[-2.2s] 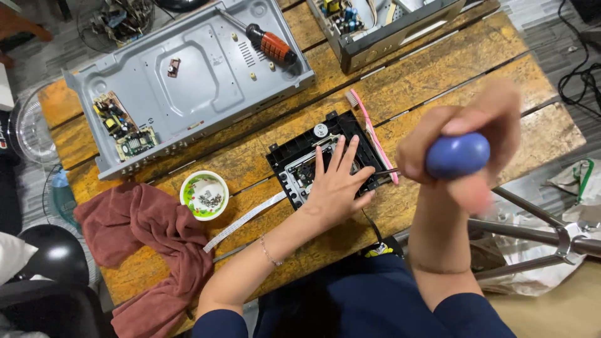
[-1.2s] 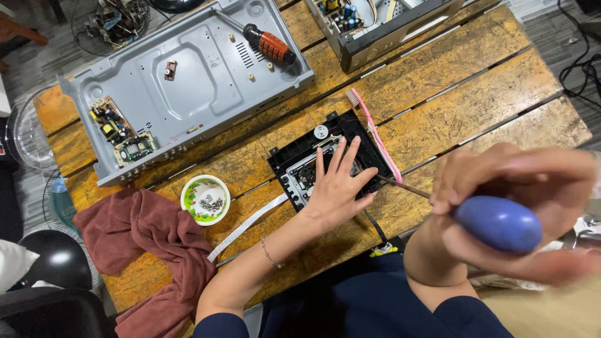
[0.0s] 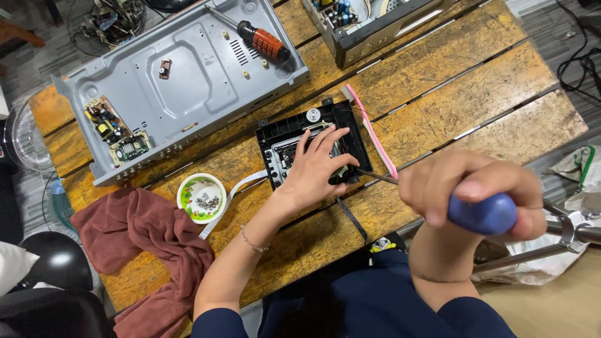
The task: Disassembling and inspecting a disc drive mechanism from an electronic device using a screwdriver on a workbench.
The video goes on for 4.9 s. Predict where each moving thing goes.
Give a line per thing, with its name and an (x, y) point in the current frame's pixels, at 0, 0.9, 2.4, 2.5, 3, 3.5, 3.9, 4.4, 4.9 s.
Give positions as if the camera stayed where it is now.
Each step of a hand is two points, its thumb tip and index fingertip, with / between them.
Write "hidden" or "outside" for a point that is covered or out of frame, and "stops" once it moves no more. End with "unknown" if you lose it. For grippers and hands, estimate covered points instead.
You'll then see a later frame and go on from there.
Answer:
blue-handled screwdriver: (467, 207) (433, 193) (458, 191) (457, 195) (450, 197) (395, 204) (444, 180) (452, 181) (433, 171)
left hand: (345, 189)/(356, 166) (364, 191)/(354, 165) (357, 173)/(355, 157) (359, 171)/(352, 165) (361, 176)/(351, 158) (360, 173)/(356, 153) (352, 172)/(349, 171) (352, 173)/(348, 170) (358, 175)/(350, 165)
right hand: (517, 220)/(467, 198) (424, 245)/(410, 177) (492, 178)/(406, 153) (488, 196)/(424, 160) (464, 188)/(414, 190) (361, 226)/(384, 184) (410, 197)/(424, 146) (438, 200)/(431, 160) (469, 165)/(448, 148)

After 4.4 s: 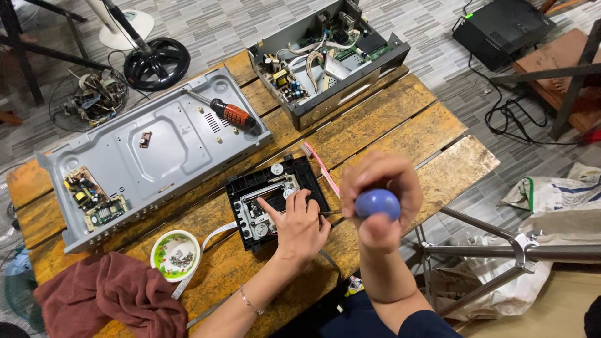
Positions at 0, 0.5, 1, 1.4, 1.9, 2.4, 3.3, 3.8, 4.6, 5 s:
blue-handled screwdriver: (372, 206) (353, 198) (336, 210) (330, 212) (358, 196) (341, 213) (364, 193) (369, 200) (362, 223) (341, 252)
left hand: (318, 216)/(313, 214) (323, 218)/(315, 210) (328, 219)/(316, 205) (330, 220)/(317, 204) (326, 223)/(318, 206) (324, 227)/(315, 196) (322, 221)/(314, 210) (320, 221)/(313, 211) (320, 229)/(314, 209) (318, 222)/(321, 206)
right hand: (362, 220)/(357, 192) (370, 190)/(363, 181) (346, 219)/(345, 194) (326, 242)/(356, 191) (361, 207)/(363, 168) (344, 229)/(319, 190) (360, 199)/(344, 170) (362, 209)/(342, 193) (356, 227)/(338, 222) (318, 269)/(322, 250)

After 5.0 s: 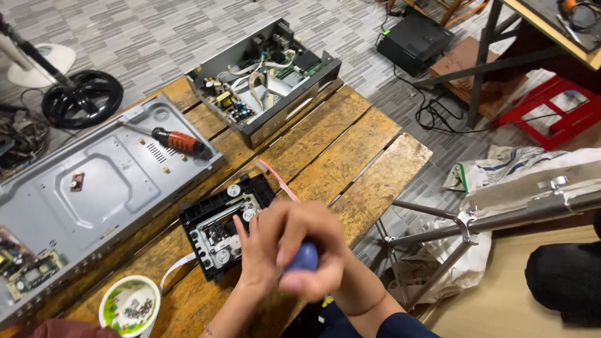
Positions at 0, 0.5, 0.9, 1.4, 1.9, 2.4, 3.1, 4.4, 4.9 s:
blue-handled screwdriver: (302, 257) (311, 251) (320, 207) (308, 222) (315, 225) (349, 218) (334, 216) (294, 209) (292, 200)
left hand: (282, 236)/(283, 220) (287, 233)/(275, 225) (285, 235)/(277, 227) (288, 235)/(277, 226) (286, 235)/(276, 228) (284, 235)/(274, 231) (285, 249)/(279, 231) (287, 241)/(278, 230) (289, 244)/(277, 230)
right hand: (282, 279)/(284, 259) (297, 254)/(297, 235) (315, 212)/(311, 191) (303, 251)/(305, 204) (330, 248)/(310, 216) (381, 231)/(366, 231) (379, 244)/(336, 218) (304, 206)/(297, 191) (269, 216)/(289, 184)

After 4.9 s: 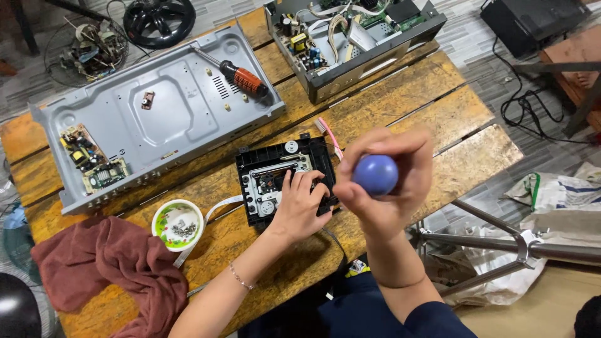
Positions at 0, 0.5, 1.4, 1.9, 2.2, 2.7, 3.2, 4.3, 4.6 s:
blue-handled screwdriver: (375, 176) (385, 190) (370, 192) (371, 190) (375, 194) (383, 181) (369, 172) (393, 183) (365, 204)
right hand: (344, 187)/(374, 156) (339, 201)/(388, 171) (384, 209)/(369, 162) (363, 198)/(377, 168) (367, 196)/(396, 165) (409, 187)/(403, 148) (400, 173)/(387, 134) (433, 175)/(411, 124) (370, 228)/(380, 186)

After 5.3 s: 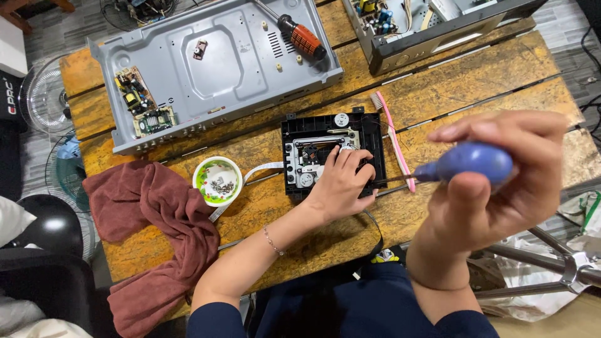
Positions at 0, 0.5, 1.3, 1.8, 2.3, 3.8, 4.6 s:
blue-handled screwdriver: (451, 167) (447, 169) (448, 181) (405, 195) (397, 231) (408, 207) (369, 225)
black disc drive mechanism: (332, 156) (332, 156) (327, 149) (319, 148) (319, 147) (326, 147) (322, 150)
left hand: (376, 190)/(367, 176) (377, 191)/(367, 175) (359, 195)/(358, 181) (348, 194)/(351, 181) (347, 195)/(346, 180) (348, 193)/(348, 181) (340, 221)/(351, 180)
right hand: (475, 180)/(482, 132) (423, 203)/(485, 149) (500, 165)/(413, 165) (387, 202)/(383, 166) (365, 254)/(386, 205) (366, 209)/(408, 176) (329, 226)/(353, 184)

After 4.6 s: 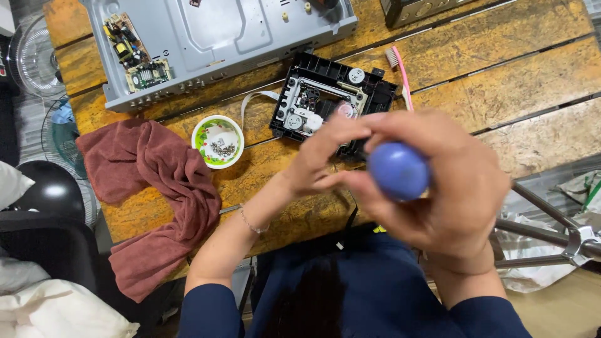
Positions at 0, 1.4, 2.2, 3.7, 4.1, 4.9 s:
blue-handled screwdriver: (396, 170) (177, 206) (287, 238) (397, 7) (401, 16) (334, 52)
black disc drive mechanism: (333, 106) (334, 101) (334, 101) (333, 97) (324, 90) (299, 72)
left hand: (352, 180)/(366, 137) (262, 186)/(279, 183) (333, 200)/(341, 200) (334, 171)/(340, 157) (334, 173)/(340, 157) (329, 164)/(334, 153)
right hand: (349, 173)/(381, 123) (358, 154)/(359, 149) (362, 220)/(366, 167) outside (387, 11)/(383, 10) (323, 68)/(312, 79)

